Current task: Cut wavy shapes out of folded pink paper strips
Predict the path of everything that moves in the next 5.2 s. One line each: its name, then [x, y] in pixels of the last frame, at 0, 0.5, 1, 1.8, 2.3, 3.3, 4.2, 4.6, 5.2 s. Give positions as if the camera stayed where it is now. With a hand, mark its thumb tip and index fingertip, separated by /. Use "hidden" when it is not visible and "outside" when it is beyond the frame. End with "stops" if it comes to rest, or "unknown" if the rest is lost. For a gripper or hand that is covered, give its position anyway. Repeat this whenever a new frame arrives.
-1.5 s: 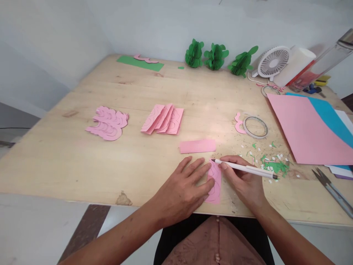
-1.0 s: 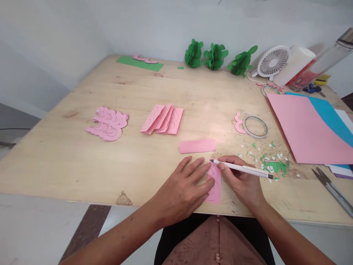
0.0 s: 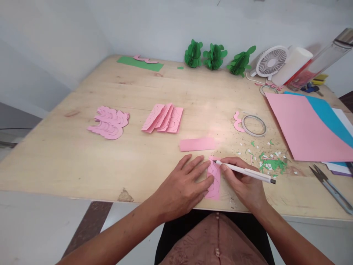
white pen: [245, 172] [247, 176] [247, 178] [248, 181] [250, 184] [253, 187] stops
right hand: [223, 165]/[219, 165] [224, 169]/[221, 169] [225, 170]/[221, 171] [226, 172]/[222, 172] [227, 175]/[224, 174] [230, 178]/[226, 177] stops

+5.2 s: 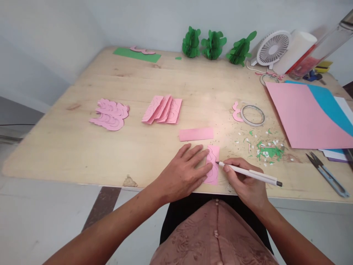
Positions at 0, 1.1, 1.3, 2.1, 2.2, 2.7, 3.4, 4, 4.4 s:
white pen: [249, 174] [248, 174] [248, 174] [246, 170] [246, 169] [247, 173] [250, 179] [253, 183] [254, 186]
right hand: [226, 166]/[223, 166] [224, 167]/[221, 168] [224, 167]/[221, 168] [223, 167]/[220, 169] [223, 166]/[220, 169] [224, 168]/[221, 169] [227, 171]/[224, 172] [229, 174]/[225, 175] [229, 176]/[226, 177]

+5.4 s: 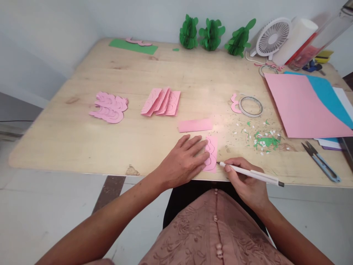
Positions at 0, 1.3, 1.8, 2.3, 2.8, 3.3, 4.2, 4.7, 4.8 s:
white pen: [250, 174] [238, 184] [236, 185] [235, 187] [237, 188] [239, 189] [239, 190] [243, 190] [243, 189]
right hand: [227, 166]/[224, 167] [217, 175]/[211, 176] [215, 176]/[209, 175] [215, 176]/[209, 176] [216, 177]/[210, 176] [217, 178]/[212, 177] [218, 178]/[213, 177] [221, 178]/[217, 178] [220, 178]/[216, 178]

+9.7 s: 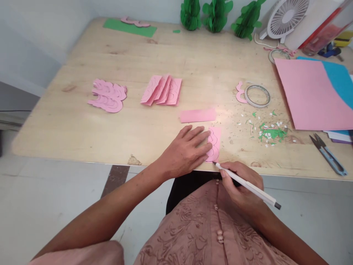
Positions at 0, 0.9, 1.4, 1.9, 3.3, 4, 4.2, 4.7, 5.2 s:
white pen: [247, 185] [251, 183] [252, 182] [252, 181] [250, 177] [260, 176] [265, 183] [231, 187] [228, 187]
right hand: [225, 170]/[220, 170] [229, 168]/[223, 168] [230, 167]/[226, 167] [231, 166]/[226, 166] [232, 163]/[227, 162] [236, 162]/[232, 159] [241, 166]/[237, 157] [220, 169]/[212, 160] [219, 172]/[210, 163]

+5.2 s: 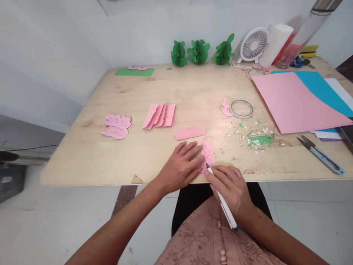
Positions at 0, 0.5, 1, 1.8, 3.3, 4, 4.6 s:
white pen: [221, 196] [218, 197] [218, 197] [219, 196] [217, 192] stops

